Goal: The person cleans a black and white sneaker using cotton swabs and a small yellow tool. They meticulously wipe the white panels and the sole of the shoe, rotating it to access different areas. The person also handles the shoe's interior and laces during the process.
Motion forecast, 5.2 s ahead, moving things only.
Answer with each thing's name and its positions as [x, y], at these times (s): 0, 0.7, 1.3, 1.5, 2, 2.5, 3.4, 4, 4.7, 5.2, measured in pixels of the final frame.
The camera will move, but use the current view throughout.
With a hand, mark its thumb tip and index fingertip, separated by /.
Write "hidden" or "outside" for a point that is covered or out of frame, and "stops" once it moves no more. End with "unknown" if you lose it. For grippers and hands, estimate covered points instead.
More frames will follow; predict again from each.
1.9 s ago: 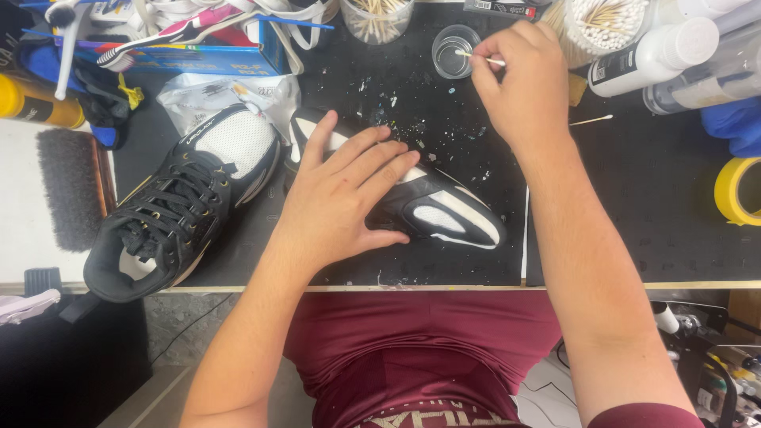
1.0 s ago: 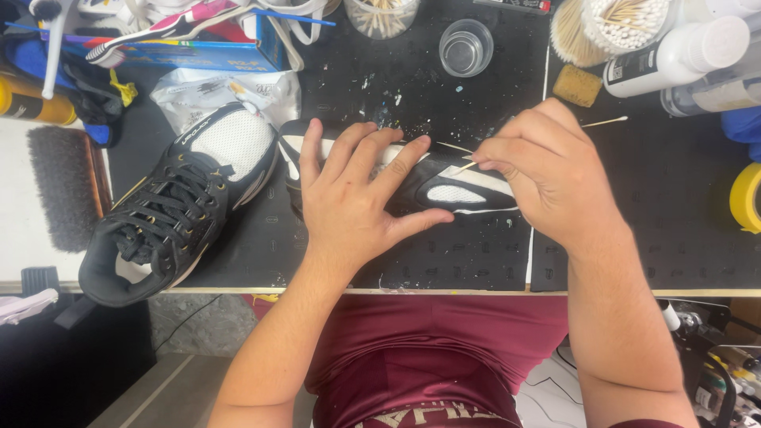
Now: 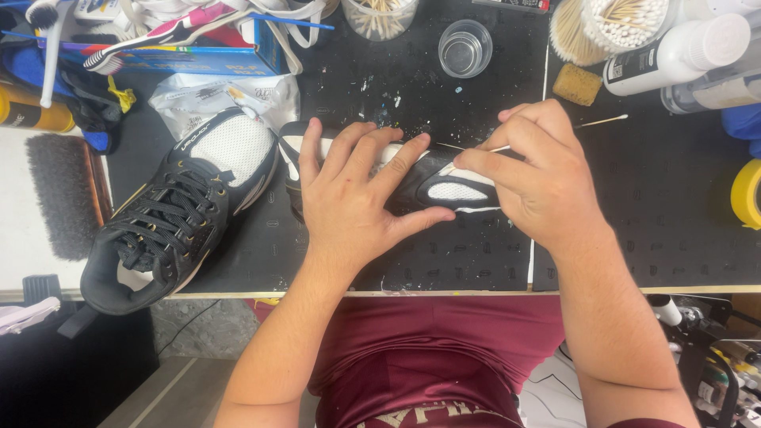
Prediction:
black and white sneaker: [404, 176] [405, 177] [405, 178] [405, 175] [404, 178] [398, 181] [403, 183] [394, 181] [371, 161] [384, 176]
wooden cotton swab: [482, 156] [489, 151] [478, 157] [478, 155] [490, 153] [519, 158] [518, 141] [521, 133] [506, 177] [514, 133]
left hand: [455, 214]/[422, 136] [455, 213]/[423, 137] [456, 213]/[424, 137] [455, 212]/[426, 136] [454, 217]/[424, 139] [467, 210]/[462, 179] [405, 168]/[407, 155] [465, 306]/[452, 302] [317, 128]/[288, 83] [361, 93]/[369, 62]
right hand: [484, 162]/[460, 159] [489, 155]/[462, 154] [477, 164]/[457, 162] [482, 161]/[459, 158] [506, 147]/[502, 149] [525, 157]/[518, 157] [525, 141]/[516, 147] [529, 135]/[518, 142] [512, 178]/[499, 183] [511, 139]/[529, 123]

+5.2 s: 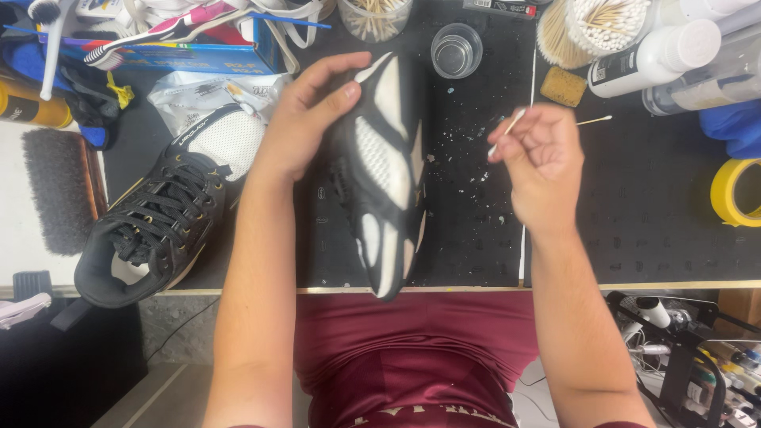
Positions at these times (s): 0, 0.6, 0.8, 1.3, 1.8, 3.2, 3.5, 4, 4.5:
black and white sneaker: [380, 172] [407, 169] [410, 170] [372, 148] stops
wooden cotton swab: [507, 132] [473, 52] [487, 45] [434, 172] [412, 166] [409, 157] [410, 158] [407, 164] [412, 151]
left hand: [359, 91]/[367, 62] [373, 137]/[331, 92] [404, 138]/[359, 81] [349, 115]/[350, 53] [359, 113]/[345, 56] [357, 113]/[343, 61] stops
right hand: [503, 137]/[520, 122] [469, 56]/[484, 58] [484, 47]/[496, 54] [436, 182]/[444, 145] [404, 169]/[407, 163] [394, 157]/[398, 159] [395, 160]/[400, 165] [394, 166]/[403, 171] [396, 150]/[407, 155]

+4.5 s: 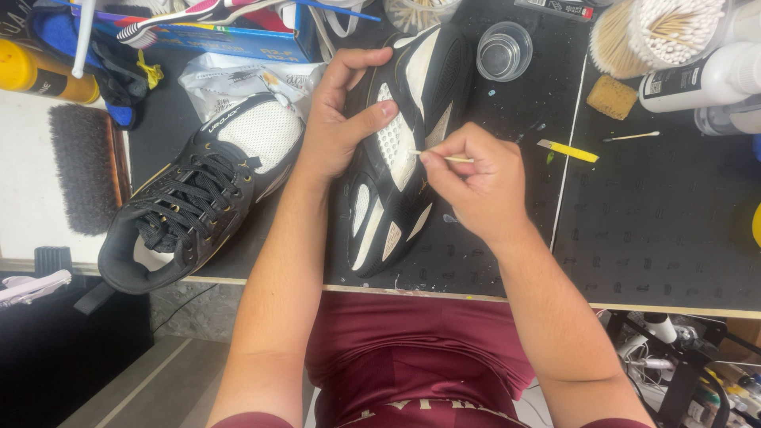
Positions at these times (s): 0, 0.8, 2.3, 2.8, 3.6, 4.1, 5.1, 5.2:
black and white sneaker: [401, 150] [408, 149] [417, 154] [418, 154] [417, 155] [422, 182] [432, 160] [430, 157]
wooden cotton swab: [445, 157] [518, 48] [465, 174] [474, 155] [472, 167] [573, 108] [552, 98] [552, 98]
left hand: [394, 112]/[384, 60] [346, 79]/[388, 60] [414, 101]/[379, 80] [415, 102]/[382, 84] [412, 104]/[380, 85] [460, 153]/[437, 110] [435, 177]/[444, 78] [423, 183]/[425, 84]
right hand: [428, 155]/[439, 161] [519, 51]/[523, 54] [459, 170]/[464, 175] [462, 146]/[469, 149] [457, 162]/[465, 165] [562, 107]/[573, 88] [460, 203]/[517, 101] [459, 202]/[517, 99]

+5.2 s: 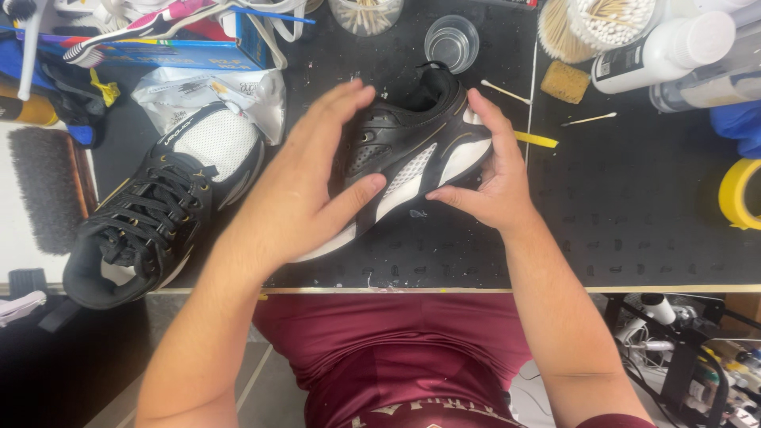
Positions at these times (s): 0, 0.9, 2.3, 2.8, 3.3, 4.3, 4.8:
black and white sneaker: [390, 160] [356, 158] [368, 145] [369, 147] [368, 146] [406, 163] [409, 173]
left hand: [380, 187]/[369, 91] [354, 236]/[297, 111] [342, 227]/[326, 96] [341, 229]/[326, 97] [342, 231]/[328, 96] [365, 220]/[309, 159] [370, 230]/[291, 114]
right hand: [428, 202]/[474, 96] [436, 175]/[469, 98] [429, 178]/[457, 116] [430, 179]/[458, 117] [431, 179]/[459, 119] [447, 232]/[507, 118] [461, 224]/[508, 111]

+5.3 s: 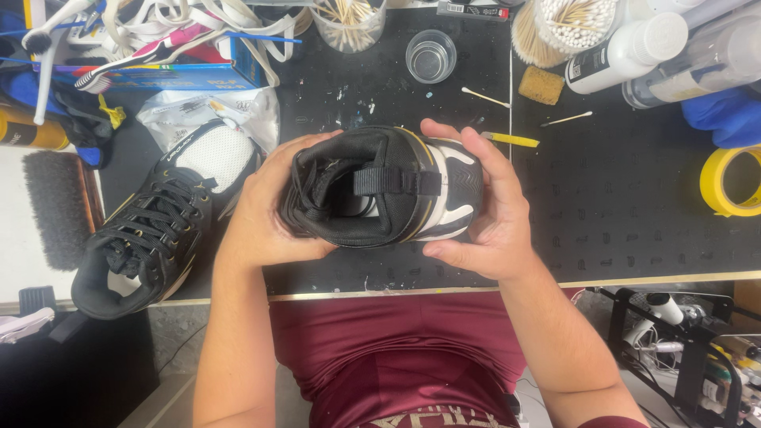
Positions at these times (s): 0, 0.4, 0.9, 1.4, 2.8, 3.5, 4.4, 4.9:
black and white sneaker: [380, 188] [380, 202] [384, 163] [382, 164] [358, 203] [370, 160] [344, 125] [343, 125]
wooden cotton swab: hidden hidden hidden hidden [484, 70] [469, 58] [437, 204] [430, 208]
left hand: [338, 241]/[325, 141] [353, 240]/[375, 165] [353, 220]/[384, 197] [471, 257]/[449, 224] [397, 313]/[392, 284] [454, 252]/[417, 237] [407, 194]/[396, 179] [406, 191]/[403, 176]
right hand: [427, 256]/[465, 140] [513, 181]/[502, 144] [551, 120]/[557, 104] [595, 31]/[584, 16] [512, 88]/[514, 72] [476, 59]/[479, 57] [436, 204]/[445, 195] [430, 206]/[439, 198]

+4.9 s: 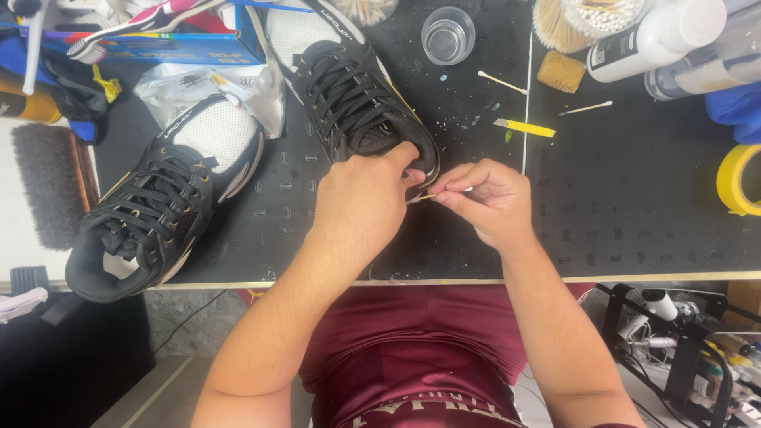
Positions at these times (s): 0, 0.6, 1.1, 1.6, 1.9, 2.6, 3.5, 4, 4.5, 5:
wooden cotton swab: [440, 195] [446, 191] [450, 188] [450, 189] [448, 189] [449, 186] [474, 40] [496, 109] [449, 193] [444, 193]
right hand: [440, 192]/[450, 184] [446, 191]/[459, 183] [451, 187]/[465, 182] [449, 188]/[464, 184] [449, 188]/[461, 182] [447, 185]/[462, 177] [468, 34]/[483, 36] [503, 98]/[516, 103] [448, 191]/[463, 184] [443, 191]/[457, 185]

